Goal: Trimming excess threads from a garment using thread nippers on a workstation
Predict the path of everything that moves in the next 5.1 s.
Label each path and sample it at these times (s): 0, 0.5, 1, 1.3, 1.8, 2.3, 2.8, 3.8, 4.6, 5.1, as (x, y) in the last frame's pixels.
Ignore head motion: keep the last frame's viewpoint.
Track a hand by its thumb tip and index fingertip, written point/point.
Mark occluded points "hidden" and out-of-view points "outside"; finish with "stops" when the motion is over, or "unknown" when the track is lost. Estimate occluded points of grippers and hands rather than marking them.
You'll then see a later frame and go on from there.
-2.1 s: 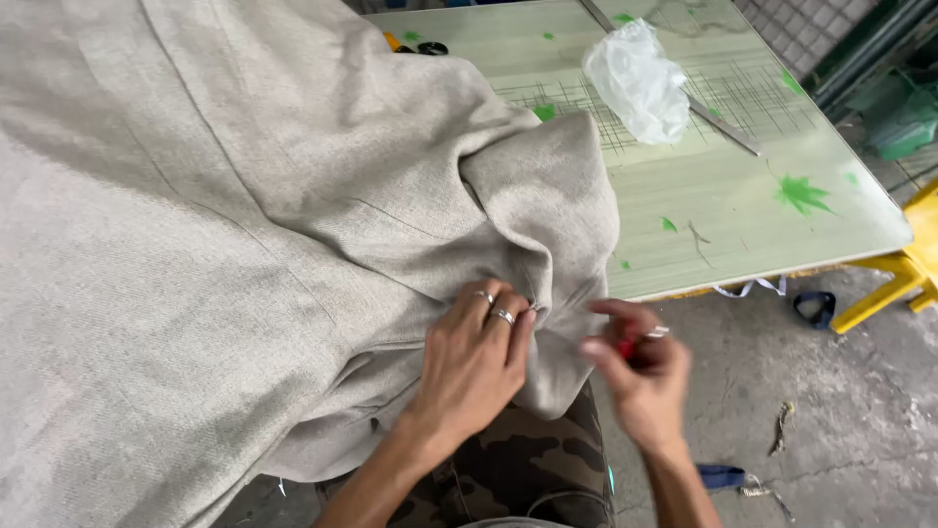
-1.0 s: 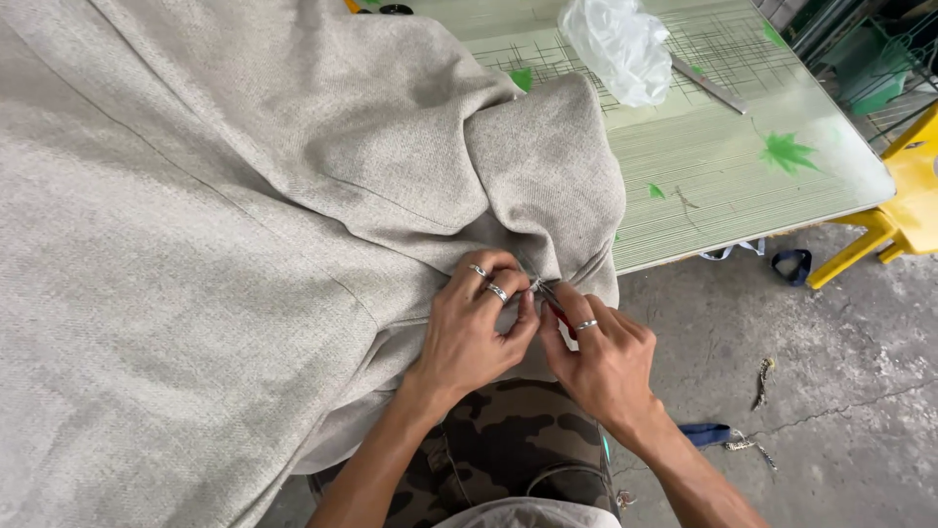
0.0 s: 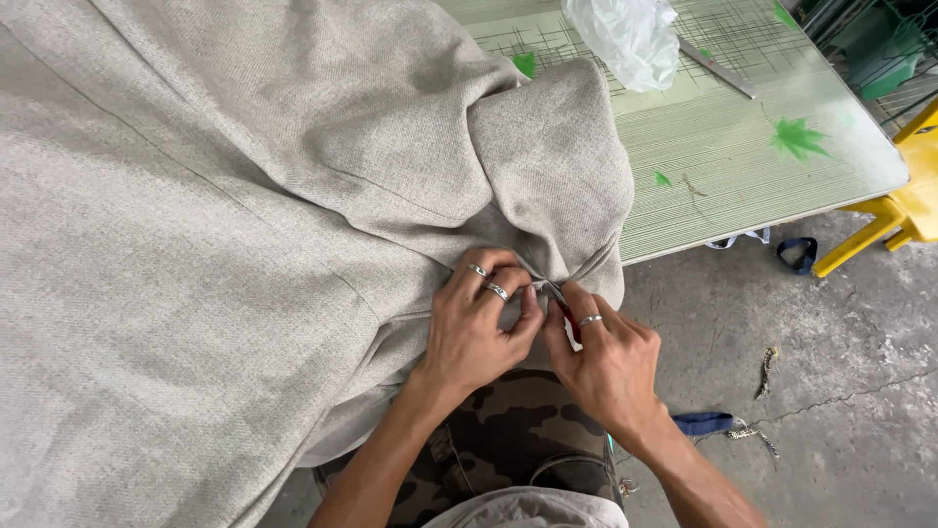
red thread nippers: (564, 307) (564, 312) (555, 307) (593, 317) (587, 284) (563, 324) (591, 322) (549, 303) (589, 314) (598, 271)
right hand: (555, 303)/(556, 293) (556, 308)/(557, 297) (550, 302)/(546, 293) (558, 309)/(576, 284) (565, 280)/(568, 287) (546, 318)/(555, 300) (539, 307)/(570, 271) (544, 304)/(542, 292) (549, 308)/(567, 283) (567, 269)/(575, 280)

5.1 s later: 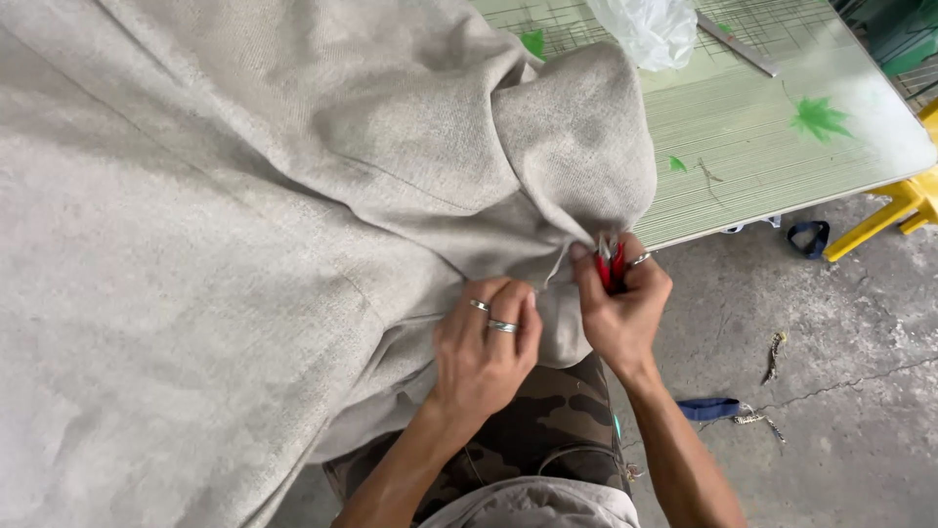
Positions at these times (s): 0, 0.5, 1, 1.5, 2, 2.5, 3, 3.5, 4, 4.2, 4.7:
light grey fabric garment: (283, 208) (280, 213) (284, 210) (288, 209) (287, 209) (286, 210) (276, 215) (284, 208) (253, 229) (211, 217) (243, 208)
red thread nippers: (610, 264) (611, 294) (568, 300) (563, 300) (565, 300) (561, 296) (592, 296) (583, 348) (586, 313) (592, 228) (567, 291)
left hand: (532, 296)/(532, 286) (533, 278)/(537, 274) (535, 282)/(539, 282) (536, 284)/(538, 281) (534, 282)/(536, 281) (536, 285)/(539, 280) (511, 281)/(517, 274) (520, 289)/(523, 280) (496, 290)/(498, 288) (551, 310)/(551, 305) (529, 272)/(528, 268)
right hand: (577, 261)/(585, 273) (573, 280)/(599, 264) (565, 300)/(562, 288) (563, 297)/(558, 290) (562, 298)/(562, 292) (565, 296)/(560, 288) (569, 283)/(578, 279) (557, 331)/(570, 309) (555, 289)/(567, 283) (563, 230)/(589, 263) (558, 289)/(566, 277)

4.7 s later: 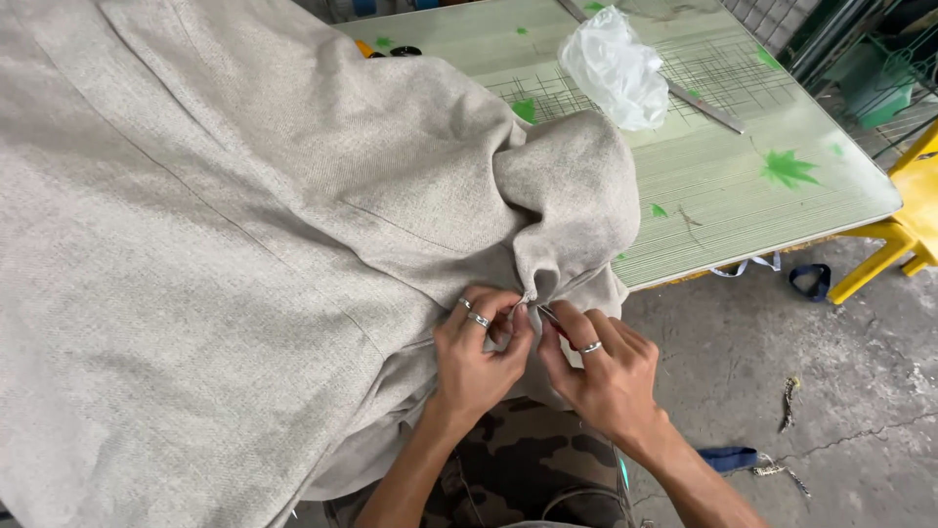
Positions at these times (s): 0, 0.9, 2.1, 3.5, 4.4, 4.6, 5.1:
light grey fabric garment: (274, 249) (293, 251) (285, 253) (268, 256) (292, 262) (297, 259) (305, 256)
red thread nippers: (554, 321) (536, 310) (577, 306) (608, 242) (533, 327) (531, 324) (540, 333)
left hand: (519, 304)/(518, 300) (514, 303)/(516, 297) (522, 330)/(515, 326) (510, 313)/(510, 310) stops
right hand: (546, 320)/(552, 308) (542, 314)/(540, 305) (551, 295)/(561, 298) (582, 256)/(600, 229) (528, 325)/(530, 309) (528, 324)/(532, 311) (534, 330)/(534, 315)

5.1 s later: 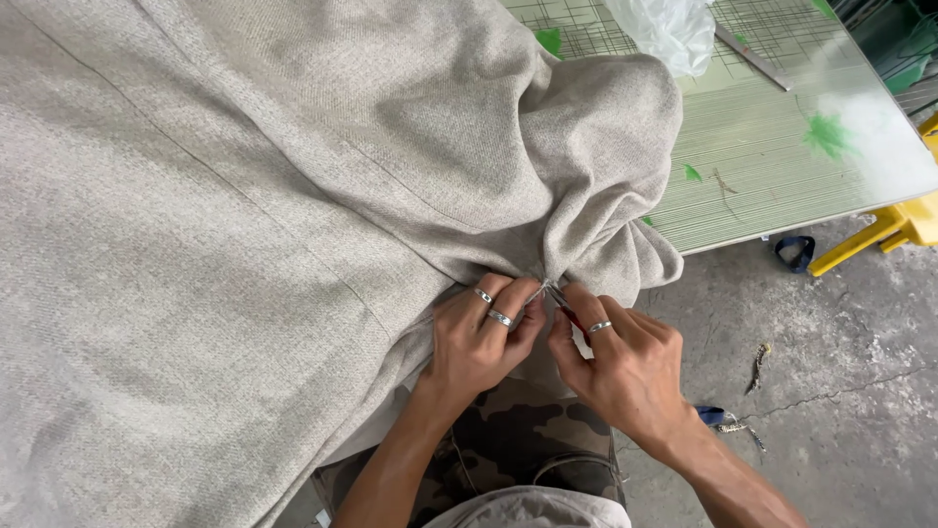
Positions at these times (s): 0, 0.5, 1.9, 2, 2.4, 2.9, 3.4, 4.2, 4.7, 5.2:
light grey fabric garment: (289, 207) (289, 210) (281, 209) (281, 209) (291, 206) (288, 212) (287, 212) (254, 218) (264, 211) (256, 220)
red thread nippers: (570, 312) (604, 316) (550, 315) (549, 310) (547, 308) (548, 313) (541, 312) (648, 321) (628, 382) (551, 312)
left hand: (535, 290)/(535, 285) (532, 290)/(535, 289) (514, 294)/(514, 283) (517, 294)/(517, 287) (515, 296)/(516, 291) (498, 290)/(495, 282) (507, 301)/(507, 292) (510, 314)/(502, 326) (520, 293)/(523, 276) (508, 295)/(511, 285)
right hand: (562, 309)/(565, 291) (566, 316)/(579, 291) (541, 314)/(547, 300) (539, 307)/(546, 294) (539, 303)/(545, 295) (547, 317)/(549, 309) (532, 308)/(536, 303) (597, 295)/(618, 344) (590, 362)/(605, 332) (541, 311)/(553, 299)

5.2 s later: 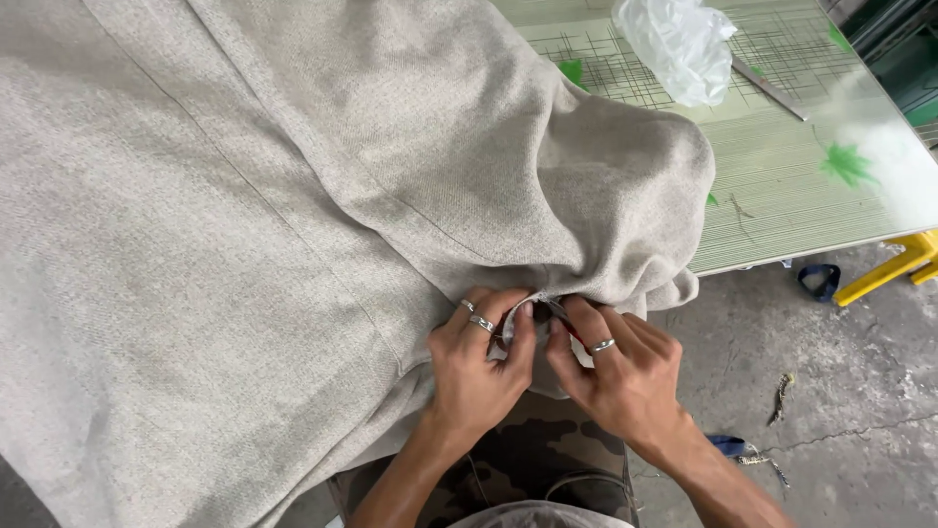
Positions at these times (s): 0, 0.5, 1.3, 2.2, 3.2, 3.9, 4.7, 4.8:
light grey fabric garment: (305, 227) (312, 227) (321, 223) (269, 236) (287, 239) (299, 246) (265, 347) (265, 352)
red thread nippers: (566, 321) (562, 316) (567, 312) (634, 287) (577, 350) (590, 349) (493, 385) (480, 331)
left hand: (526, 303)/(529, 293) (532, 308)/(534, 296) (540, 312)/(540, 294) (545, 336)/(524, 342) (534, 337)/(534, 333) (534, 355)/(523, 338) outside outside
right hand: (556, 320)/(568, 309) (554, 314)/(562, 313) (562, 313)/(570, 310) (601, 268)/(630, 302) (561, 341)/(570, 327) (572, 343)/(580, 325) (461, 367)/(453, 358) (451, 313)/(435, 308)

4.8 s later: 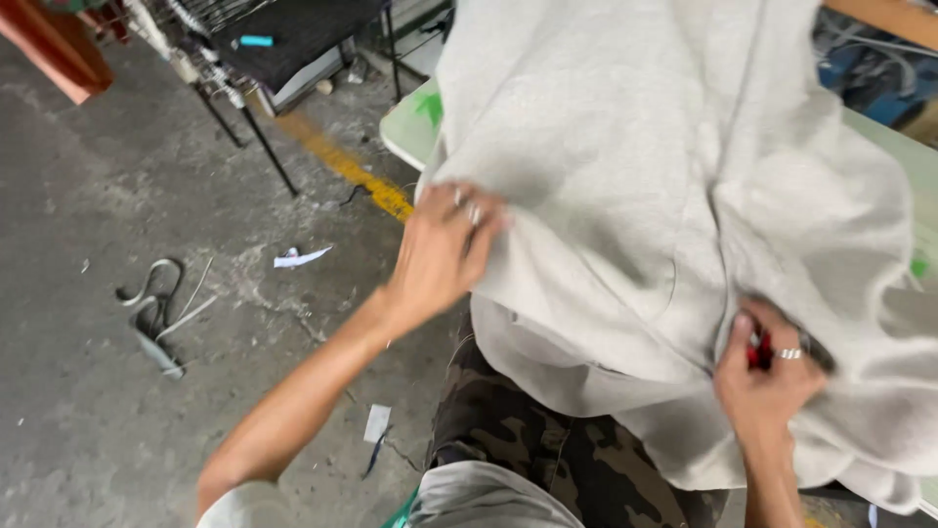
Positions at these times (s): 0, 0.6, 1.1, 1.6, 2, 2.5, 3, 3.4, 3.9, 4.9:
light grey fabric garment: (667, 235) (665, 224) (701, 183) (674, 175) (681, 189) (697, 187) (727, 195) (718, 193) (716, 199) (713, 200)
red thread nippers: (759, 348) (773, 321) (827, 482) (821, 413) (848, 498) (847, 431) (846, 459) (822, 427) (820, 405) (819, 405)
left hand: (502, 223)/(506, 214) (599, 359)/(621, 308) (756, 374)/(752, 367) (774, 376)/(797, 366) (813, 359)/(809, 357) (807, 368)/(810, 366) (814, 381)/(838, 368) (816, 377)/(821, 370) stops
right hand: (745, 321)/(741, 308) (769, 297)/(772, 281) (809, 431)/(817, 430) (812, 411)/(831, 414) (831, 481)/(863, 466) (838, 421)/(870, 383) (814, 435)/(841, 414) (806, 415)/(831, 406) (813, 402)/(829, 400) (811, 396)/(825, 396)

